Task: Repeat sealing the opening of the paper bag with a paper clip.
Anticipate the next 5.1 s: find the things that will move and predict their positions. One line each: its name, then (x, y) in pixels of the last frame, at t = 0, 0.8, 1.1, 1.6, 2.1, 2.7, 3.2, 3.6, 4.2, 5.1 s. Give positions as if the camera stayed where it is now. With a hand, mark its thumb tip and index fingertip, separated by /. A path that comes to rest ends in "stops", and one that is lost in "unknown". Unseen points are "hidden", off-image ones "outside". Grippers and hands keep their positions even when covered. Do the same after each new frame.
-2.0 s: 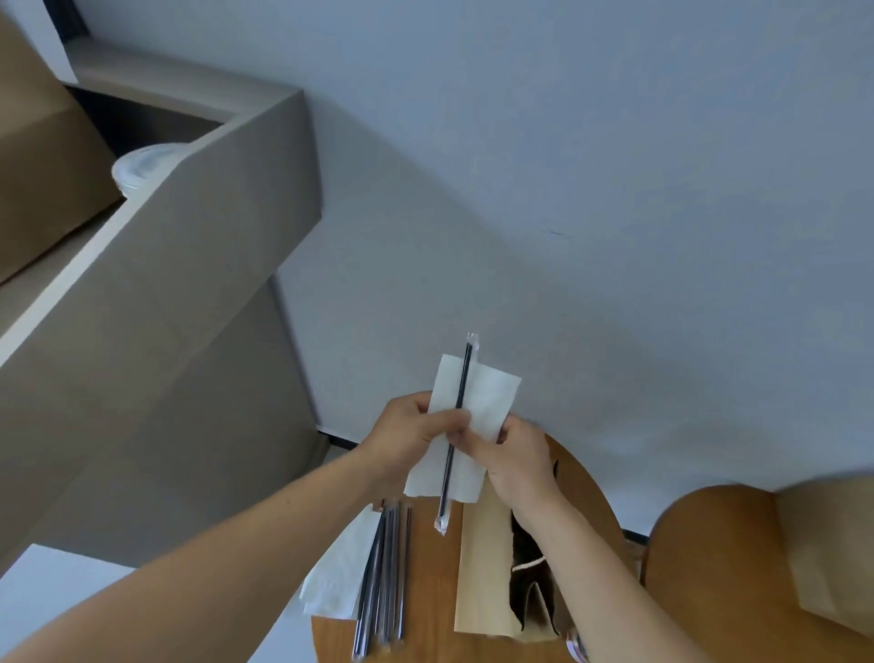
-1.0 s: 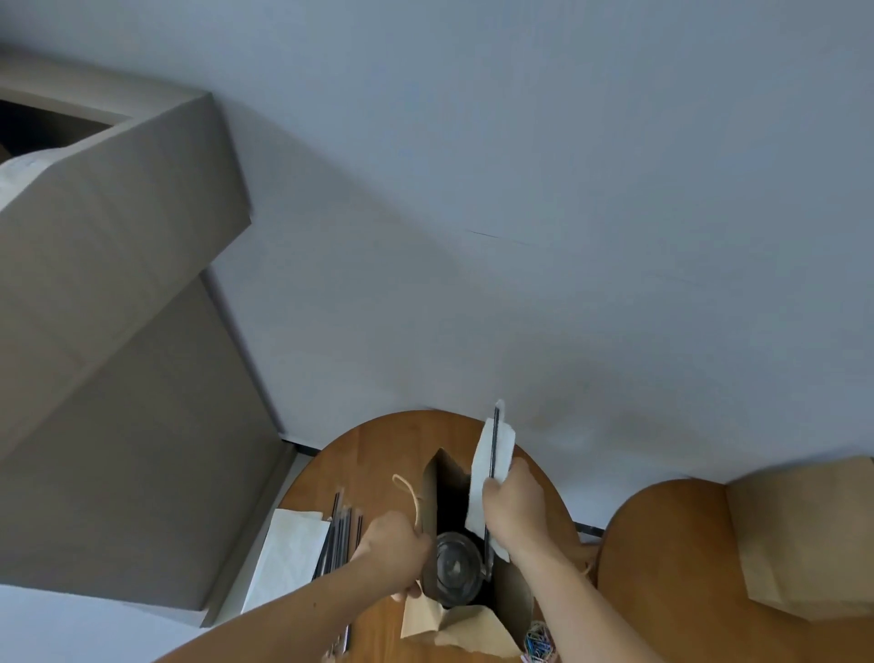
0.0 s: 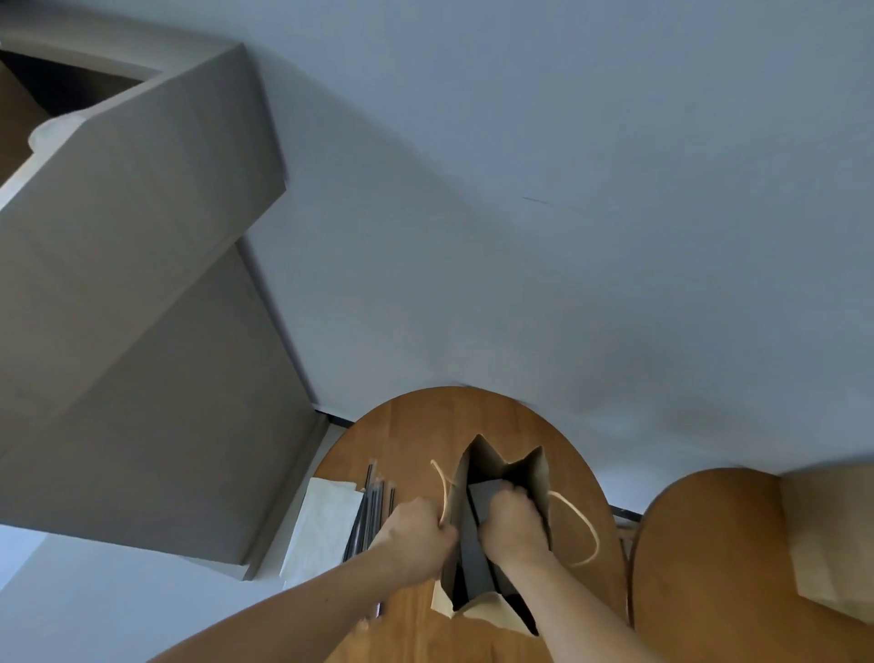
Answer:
brown paper bag: (492, 540) (492, 532) (500, 538) (521, 540) (533, 533) (538, 527) (535, 525) (536, 526) (518, 532) (515, 528)
left hand: (443, 523)/(441, 542) (523, 587)/(493, 524) (502, 546)/(506, 548) (491, 500)/(504, 500) (503, 500)/(504, 505) (506, 491)/(501, 513) (509, 492)/(497, 506) (511, 491)/(507, 514) (503, 496)/(500, 502) (502, 491)/(508, 497)
right hand: (488, 515)/(494, 496) (524, 497)/(505, 528) (526, 517)/(518, 539) (543, 496)/(551, 500) (580, 485)/(577, 473) (576, 613)/(572, 618) (569, 607)/(569, 615) (570, 588)/(568, 576) (527, 491)/(521, 480) (515, 480)/(506, 478)

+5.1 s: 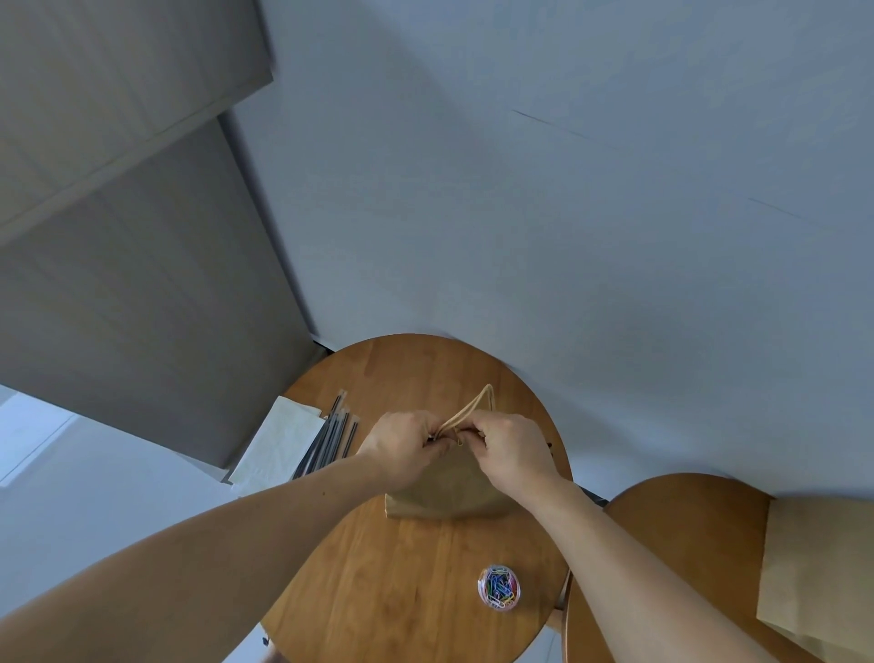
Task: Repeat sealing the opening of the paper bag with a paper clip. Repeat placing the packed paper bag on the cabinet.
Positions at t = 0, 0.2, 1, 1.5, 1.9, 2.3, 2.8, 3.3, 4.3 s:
brown paper bag: (451, 478) (450, 479) (453, 482) (464, 486) (459, 490) (420, 475) (144, 413) hidden outside
paper clip: hidden hidden hidden hidden hidden (412, 419) outside hidden outside
left hand: (446, 439)/(451, 447) (444, 439)/(449, 449) (447, 443)/(441, 453) (400, 486)/(407, 436) (389, 472)/(391, 467) (331, 440)/(339, 450) outside unknown
right hand: (459, 431)/(453, 427) (460, 436)/(453, 429) (457, 444)/(466, 447) (521, 484)/(554, 427) (527, 478)/(528, 469) (507, 433)/(505, 438) (355, 274)/(361, 273) unknown

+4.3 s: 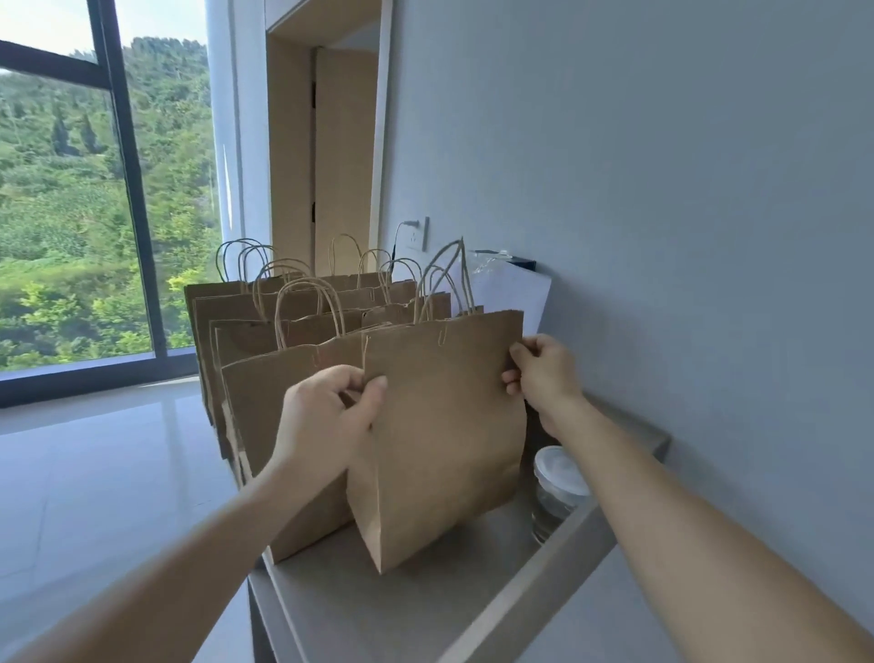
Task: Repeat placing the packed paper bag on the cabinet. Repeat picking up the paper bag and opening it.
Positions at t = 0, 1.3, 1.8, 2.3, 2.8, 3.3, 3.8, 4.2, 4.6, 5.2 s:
brown paper bag: (440, 431) (497, 408) stops
paper clip: (441, 335) (498, 361) stops
left hand: (381, 381)/(376, 405) (466, 408)/(453, 343) (683, 549)/(651, 468) outside unknown
right hand: (518, 346)/(509, 349) (546, 376)/(561, 360) (743, 562)/(759, 510) outside unknown

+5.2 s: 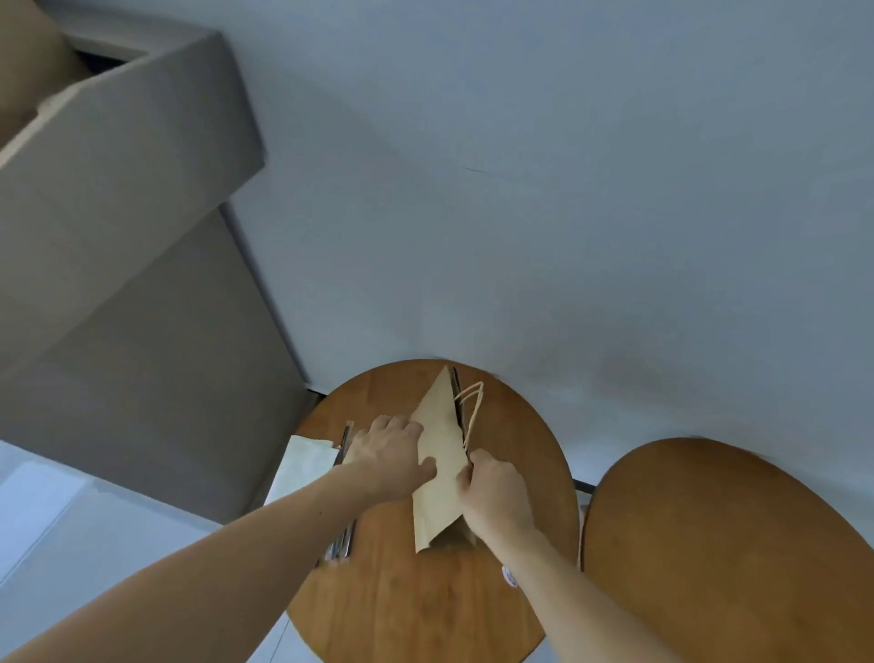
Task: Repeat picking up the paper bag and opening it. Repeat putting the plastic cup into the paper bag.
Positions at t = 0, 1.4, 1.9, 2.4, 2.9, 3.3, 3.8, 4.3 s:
brown paper bag: (442, 462) (431, 451) (416, 441) (416, 441) hidden hidden hidden hidden
clear lidded plastic cup: (60, 110) (60, 110) (60, 110) (60, 110) (60, 110) (54, 119) (40, 122) outside
left hand: (435, 458)/(418, 424) (360, 431)/(355, 452) (387, 466)/(386, 414) (297, 216)/(289, 157) outside outside outside (61, 40)/outside
right hand: (467, 465)/(469, 474) (515, 471)/(516, 485) (457, 479)/(477, 435) (382, 245)/(397, 211) (73, 58)/(94, 30) (14, 123)/(62, 102) outside/(12, 71) outside

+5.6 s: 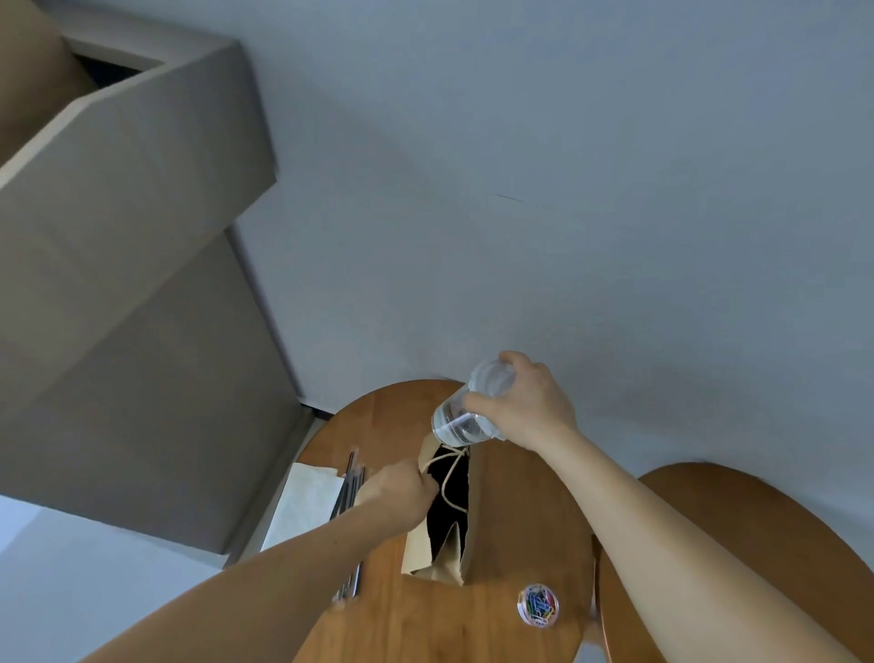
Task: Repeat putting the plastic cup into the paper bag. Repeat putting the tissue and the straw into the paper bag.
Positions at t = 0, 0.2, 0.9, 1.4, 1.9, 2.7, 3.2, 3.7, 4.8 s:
brown paper bag: (442, 517) (448, 505) (465, 490) (462, 492) (461, 491) (441, 493) stops
clear lidded plastic cup: (474, 406) (486, 425) (443, 501) (429, 505) (431, 497) stops
white tissue: hidden hidden hidden hidden hidden (302, 515) (302, 515) (302, 513) (310, 483)
left hand: (426, 475)/(417, 493) (414, 472)/(414, 490) (399, 461)/(397, 478) (396, 458)/(394, 472) (405, 454)/(400, 471) (324, 425)/(317, 429) (278, 477)/(283, 467) (277, 495)/(283, 484) (305, 473)/(302, 478)
right hand: (464, 397)/(499, 353) (477, 417)/(505, 367) (448, 529)/(431, 463) (432, 530)/(423, 475) (429, 501)/(432, 468) (368, 382)/(360, 392) (336, 483)/(341, 477) (331, 484)/(343, 479) (362, 464)/(361, 472)

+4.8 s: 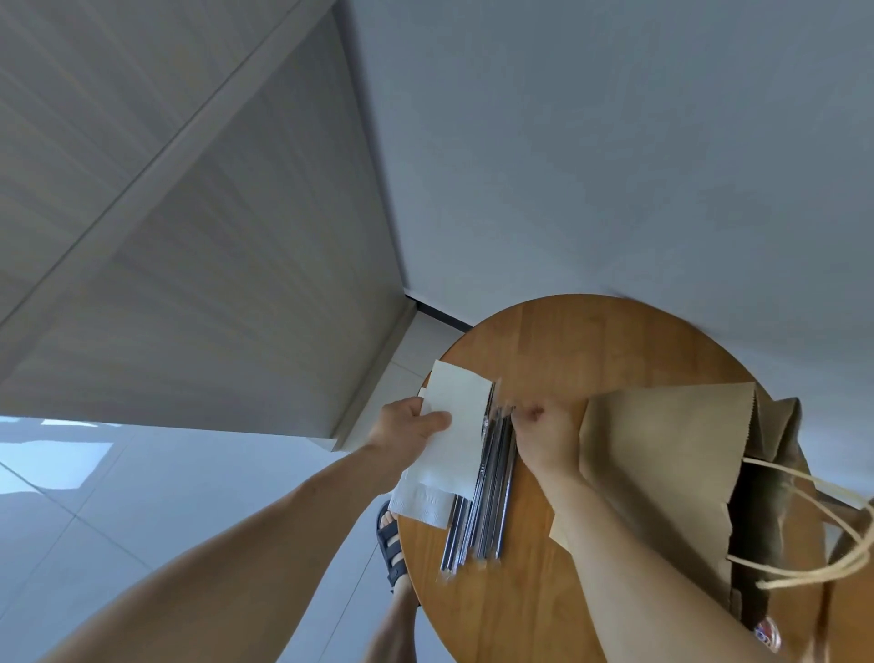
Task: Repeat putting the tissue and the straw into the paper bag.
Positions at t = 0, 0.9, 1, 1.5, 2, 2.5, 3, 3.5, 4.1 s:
brown paper bag: (683, 492) (683, 492) (683, 492) (683, 492) (683, 492) (683, 492) (667, 512) (697, 506) (694, 505)
white tissue: (453, 428) (482, 386) (498, 378) (616, 369) outside outside (814, 381) (708, 482) (633, 493)
wrapped black straw: hidden (518, 379) (517, 375) (623, 368) outside outside (830, 372) (713, 488) (649, 501)
left hand: (449, 417)/(445, 422) (475, 378)/(484, 382) (488, 376)/(501, 375) (644, 377)/(650, 342) outside (728, 595)/(685, 449) (654, 491)/(643, 523) (633, 471)/(629, 498) (617, 488)/(613, 520)
right hand: (517, 409)/(514, 419) (515, 379)/(525, 359) (516, 374)/(527, 352) (643, 344)/(684, 325) outside outside (855, 345)/outside (713, 478)/(718, 468) (643, 463)/(639, 460)

